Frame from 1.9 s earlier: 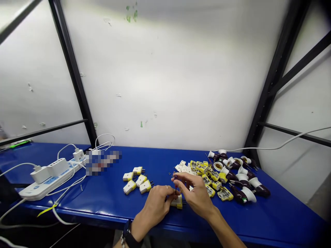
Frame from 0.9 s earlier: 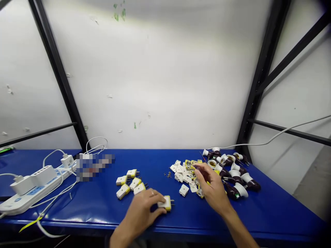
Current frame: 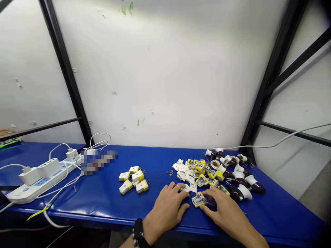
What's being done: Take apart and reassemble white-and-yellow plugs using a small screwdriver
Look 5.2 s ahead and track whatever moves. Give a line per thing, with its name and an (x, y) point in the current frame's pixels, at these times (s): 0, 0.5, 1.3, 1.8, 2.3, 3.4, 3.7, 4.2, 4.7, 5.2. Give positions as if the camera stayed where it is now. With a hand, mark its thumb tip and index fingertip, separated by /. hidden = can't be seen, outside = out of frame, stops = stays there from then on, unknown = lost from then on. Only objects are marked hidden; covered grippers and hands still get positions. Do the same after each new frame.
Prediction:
small dark red screwdriver: (210, 201) (188, 203) (185, 203) (185, 202) (190, 196) (200, 185) (202, 185) (193, 181) (180, 179) (179, 179)
white-and-yellow plug: (199, 200) (176, 201) stops
white plug cover: (185, 189) (169, 193) (173, 200) (174, 199) hidden hidden hidden hidden hidden hidden
left hand: (188, 206)/(191, 198) (164, 196)/(166, 198) (172, 205)/(177, 203) (172, 193)/(180, 194) (166, 172)/(167, 174) (176, 182)/(176, 179) (176, 182)/(176, 180) (176, 196)/(181, 192) (174, 194)/(179, 195) (174, 193)/(177, 196)
right hand: (203, 204)/(201, 195) (177, 209)/(183, 205) (175, 209)/(180, 204) (176, 208)/(180, 201) (178, 203)/(182, 195) (212, 181)/(203, 181) (213, 180)/(205, 181) (194, 172)/(191, 181) (171, 175)/(174, 183) (171, 177)/(172, 178)

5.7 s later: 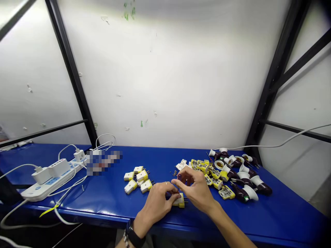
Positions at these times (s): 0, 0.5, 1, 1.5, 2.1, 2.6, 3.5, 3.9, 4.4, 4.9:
small dark red screwdriver: (183, 179) (183, 179) (180, 181) (201, 170) (211, 179) (209, 194) (192, 203) (193, 203) (192, 201) (192, 200)
white-and-yellow plug: (179, 200) (179, 200) (178, 200) (177, 199) (150, 188) stops
white-and-yellow plug: hidden hidden hidden hidden (207, 181) (200, 197) (181, 204) (180, 203) (181, 200) (184, 199)
white plug cover: hidden hidden hidden (197, 188) (197, 188) (183, 201) (179, 202) (179, 202) (180, 198) hidden
left hand: (178, 194)/(180, 197) (177, 193)/(180, 195) (174, 193)/(178, 198) (174, 203)/(177, 198) (172, 204)/(182, 192) (186, 209)/(190, 201) (176, 208)/(184, 200) (178, 208)/(185, 202) (180, 203)/(185, 203) (180, 206)/(188, 199)
right hand: (173, 179)/(175, 179) (175, 177)/(176, 175) (174, 178)/(172, 176) (196, 167)/(191, 165) (209, 179)/(209, 177) (201, 195)/(205, 195) (181, 212)/(181, 200) (182, 210)/(180, 201) (183, 204)/(180, 201) (186, 203)/(182, 188)

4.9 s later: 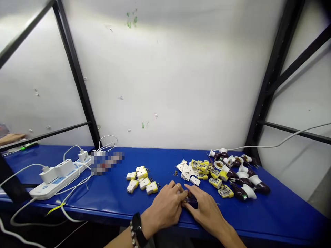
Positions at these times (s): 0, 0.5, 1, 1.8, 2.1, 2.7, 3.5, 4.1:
small dark red screwdriver: (192, 199) (194, 203) (193, 204) (194, 201) (194, 200) (204, 182) (201, 180) (187, 180)
left hand: (181, 204)/(188, 198) (171, 173)/(173, 170) (165, 176)/(167, 176) (176, 204)/(181, 198) (175, 205)/(181, 196) (180, 186)/(179, 186) (179, 189)/(178, 186) (181, 198)/(185, 197)
right hand: (186, 202)/(182, 188) (185, 204)/(181, 195) (183, 208)/(181, 194) (187, 199)/(183, 198) (186, 197)/(183, 194) (212, 176)/(206, 176) (206, 174)/(201, 176) (181, 175)/(181, 182)

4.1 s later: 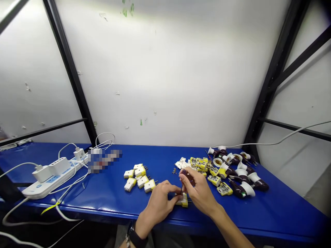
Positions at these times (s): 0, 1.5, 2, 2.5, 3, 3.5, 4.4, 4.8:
small dark red screwdriver: (186, 178) (185, 181) (184, 180) (183, 180) (203, 173) (205, 168) (216, 184) (191, 200)
white-and-yellow plug: (183, 200) (182, 200) (182, 200) (182, 199) (150, 174) (153, 174) stops
white-and-yellow plug: hidden hidden hidden hidden hidden (203, 172) (206, 183) (181, 202)
white plug cover: hidden hidden hidden hidden (185, 174) (185, 174) (191, 176) (180, 200)
left hand: (180, 196)/(184, 195) (176, 193)/(183, 200) (178, 192)/(182, 197) (180, 197)/(183, 196) (150, 177)/(151, 168) (171, 177)/(180, 171) (192, 182)/(193, 173) (182, 209)/(183, 200)
right hand: (180, 173)/(180, 180) (177, 180)/(178, 178) (180, 178)/(176, 174) (177, 178)/(176, 177) (195, 171)/(194, 170) (204, 167)/(204, 161) (207, 189)/(206, 178) (183, 211)/(182, 196)

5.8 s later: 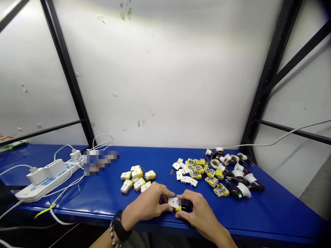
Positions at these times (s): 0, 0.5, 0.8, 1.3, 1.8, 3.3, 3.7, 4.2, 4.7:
small dark red screwdriver: (187, 205) (187, 205) (186, 206) (191, 198) (207, 190) (195, 177) (185, 179) (182, 182) (180, 181)
right hand: (176, 215)/(176, 201) (176, 215)/(175, 199) (176, 211)/(172, 204) (181, 201)/(179, 188) (198, 184)/(197, 180) (198, 170)/(196, 172) (179, 176)/(179, 179) (171, 178)/(179, 183) (170, 180)/(172, 176)

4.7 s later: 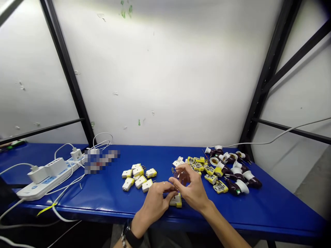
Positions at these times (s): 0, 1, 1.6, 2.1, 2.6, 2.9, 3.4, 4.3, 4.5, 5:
small dark red screwdriver: (181, 177) (180, 180) (178, 181) (177, 181) (190, 174) (195, 171) (202, 167) (189, 198) stops
white-and-yellow plug: (176, 200) (176, 199) (176, 200) (176, 199) (159, 185) (153, 178) hidden hidden (152, 175) (152, 175)
white-and-yellow plug: hidden hidden hidden hidden hidden hidden (197, 169) (178, 196) stops
white plug cover: hidden hidden hidden hidden hidden hidden hidden (175, 179) (175, 192) (177, 197)
left hand: (175, 191)/(179, 196) (172, 191)/(178, 195) (172, 191)/(178, 196) (172, 193)/(177, 197) (158, 187)/(158, 188) (151, 181)/(151, 180) (162, 173)/(171, 169) (174, 180)/(179, 175) (173, 196)/(180, 191) (174, 198)/(180, 203)
right hand: (172, 177)/(173, 172) (173, 179)/(172, 181) (174, 178)/(172, 177) (172, 178)/(172, 182) (199, 159)/(195, 157) (201, 169)/(198, 164) (201, 168)/(199, 167) (180, 205)/(179, 190) (178, 205)/(177, 193) (177, 206)/(175, 194)

